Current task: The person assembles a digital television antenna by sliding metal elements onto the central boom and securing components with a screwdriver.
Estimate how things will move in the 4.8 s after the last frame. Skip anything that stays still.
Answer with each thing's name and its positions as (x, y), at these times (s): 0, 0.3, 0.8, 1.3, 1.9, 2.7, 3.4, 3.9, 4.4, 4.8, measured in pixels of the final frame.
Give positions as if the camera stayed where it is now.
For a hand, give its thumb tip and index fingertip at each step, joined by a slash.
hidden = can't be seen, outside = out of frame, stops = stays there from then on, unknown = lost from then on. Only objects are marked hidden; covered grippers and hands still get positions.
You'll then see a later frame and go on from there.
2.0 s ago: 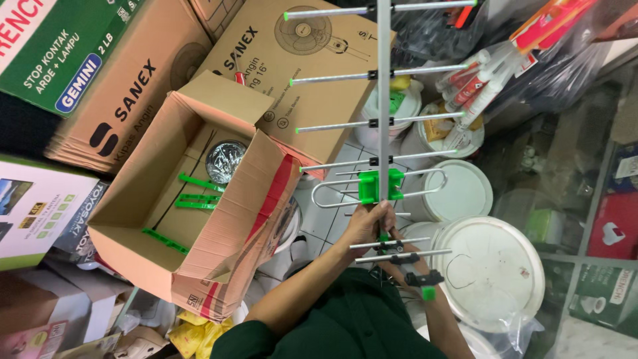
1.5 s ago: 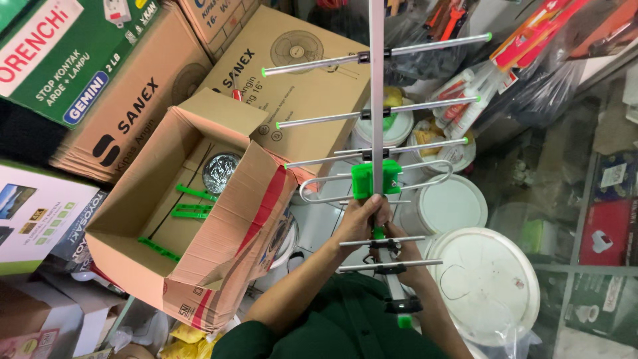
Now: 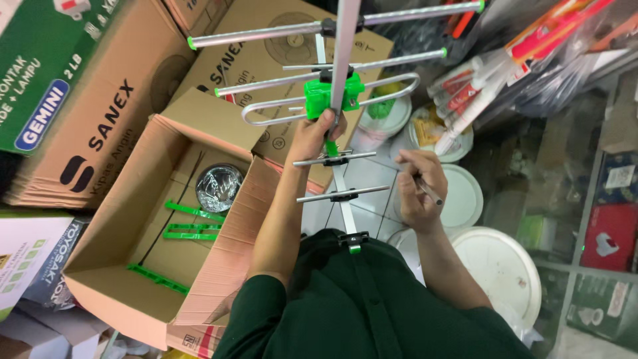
silver TV antenna with green fittings: (334, 103) (331, 88) (331, 95) (326, 104) (319, 107) (312, 111) (323, 112) stops
short aluminium antenna rod: (427, 189) (384, 166) (362, 133) (338, 97) (332, 98) (366, 169) (401, 203) (402, 203) (409, 196) (413, 196)
left hand: (328, 111)/(339, 110) (333, 96)/(341, 92) (329, 105)/(336, 101) (271, 129)/(290, 104) (332, 163)/(327, 141) (332, 160)/(326, 147) (341, 150)/(336, 139) (342, 145)/(338, 134) stops
right hand: (401, 173)/(400, 153) (365, 157)/(362, 132) (352, 101)/(373, 47) (328, 86)/(334, 70) (318, 87)/(324, 73) (368, 168)/(372, 163) (402, 211)/(390, 203) (411, 215)/(379, 206) (398, 214)/(372, 202) (362, 236)/(371, 203)

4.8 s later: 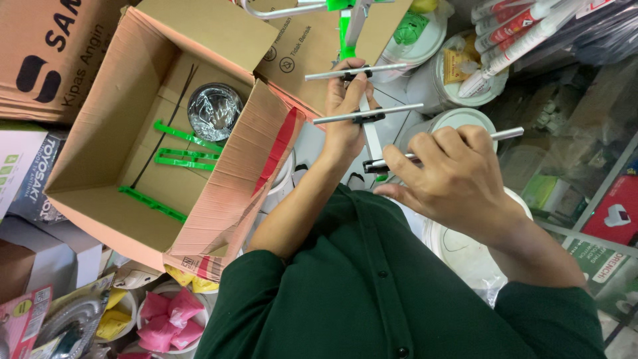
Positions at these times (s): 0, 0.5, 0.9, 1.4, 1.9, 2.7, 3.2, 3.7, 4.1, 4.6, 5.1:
silver TV antenna with green fittings: (350, 30) (351, 29) (351, 30) (335, 30) (344, 29) (346, 32) (341, 32) (344, 35) (336, 46) (341, 44) (342, 14)
short aluminium antenna rod: (445, 149) (441, 148) (435, 149) (431, 138) (429, 143) (434, 144) (430, 147) (428, 150) (424, 164) (419, 172) (414, 130)
left hand: (363, 76)/(359, 63) (363, 75)/(360, 62) (362, 75)/(359, 61) (353, 74)/(349, 63) (354, 74)/(351, 63) (358, 77)/(354, 67) (353, 77)/(349, 66) (354, 78)/(348, 60) (341, 98)/(329, 69) (341, 70)/(369, 75) (351, 21)/(367, 33)
right hand: (374, 187)/(391, 150) (366, 168)/(385, 145) (368, 166)/(372, 134) (367, 176)/(391, 133) (369, 173)/(388, 141) (374, 178)/(397, 139) (369, 177)/(396, 144) (368, 180)/(398, 146) (366, 188)/(391, 161) (367, 192)/(385, 170) (379, 134)/(381, 124)

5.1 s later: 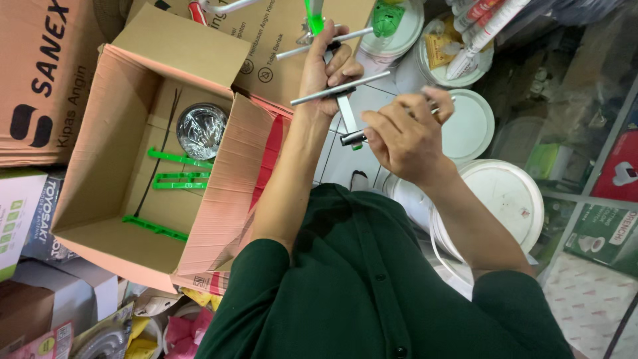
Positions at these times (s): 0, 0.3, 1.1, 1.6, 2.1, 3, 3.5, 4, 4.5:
silver TV antenna with green fittings: (316, 18) (320, 18) (323, 21) (319, 22) (318, 28) (323, 29) (326, 29) (332, 28) (333, 28)
short aluminium antenna rod: (399, 120) (407, 111) (409, 122) (402, 123) (396, 129) (390, 137) (390, 139) (377, 145) (364, 152)
left hand: (326, 23)/(343, 32) (337, 28)/(348, 31) (340, 35)/(353, 37) (335, 34)/(348, 35) (335, 38)/(348, 39) (339, 42)/(351, 43) (342, 42)/(354, 46) (350, 44)/(364, 46) (350, 47)/(364, 49)
right hand: (366, 128)/(367, 117) (377, 119)/(445, 87) (387, 126)/(381, 150) (381, 126)/(381, 150) (423, 122)/(425, 113) (415, 126)/(422, 139) (415, 134)/(415, 127) (403, 139)/(400, 134) (393, 146)/(398, 143)

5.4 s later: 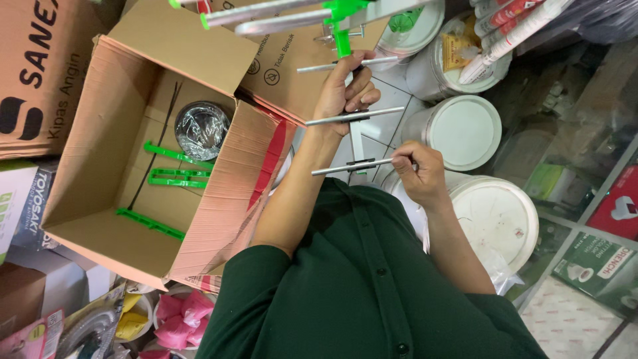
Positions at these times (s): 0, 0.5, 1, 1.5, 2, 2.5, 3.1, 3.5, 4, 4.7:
silver TV antenna with green fittings: (342, 32) (335, 28) (333, 25) (334, 26) (340, 18) (343, 3) (341, 1) outside outside outside
short aluminium antenna rod: (361, 166) (354, 163) (352, 162) (347, 163) (350, 157) (350, 149) (349, 143) (343, 137) (342, 136) (343, 132)
left hand: (356, 53)/(371, 57) (351, 51)/(364, 56) (348, 49)/(362, 53) (324, 38)/(362, 55) (277, 49)/(360, 46) (272, 39)/(356, 38) (275, 33)/(352, 37) (267, 28)/(346, 30) (265, 28)/(344, 29) (270, 25)/(346, 30)
right hand: (392, 157)/(396, 157) (418, 123)/(401, 119) (385, 104)/(386, 105) (401, 59)/(385, 59) (373, 46)/(376, 60) (386, 36)/(378, 56) (387, 34)/(375, 48) (389, 78)/(387, 92) (383, 78)/(384, 92) (391, 128)/(387, 144)

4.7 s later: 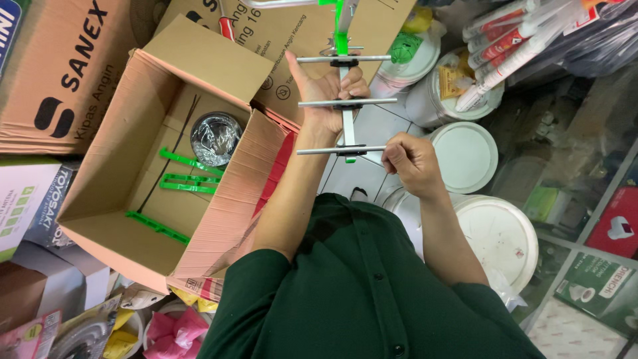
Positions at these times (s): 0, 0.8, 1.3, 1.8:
short aluminium antenna rod: (347, 150) (348, 146) (345, 152) (358, 160)
left hand: (281, 54)/(350, 58) (281, 53)/(347, 58) (277, 59)/(340, 74) (286, 64)/(351, 75)
right hand: (392, 146)/(387, 160) (413, 130)/(402, 97) (322, 148)/(369, 106) (331, 136)/(337, 121)

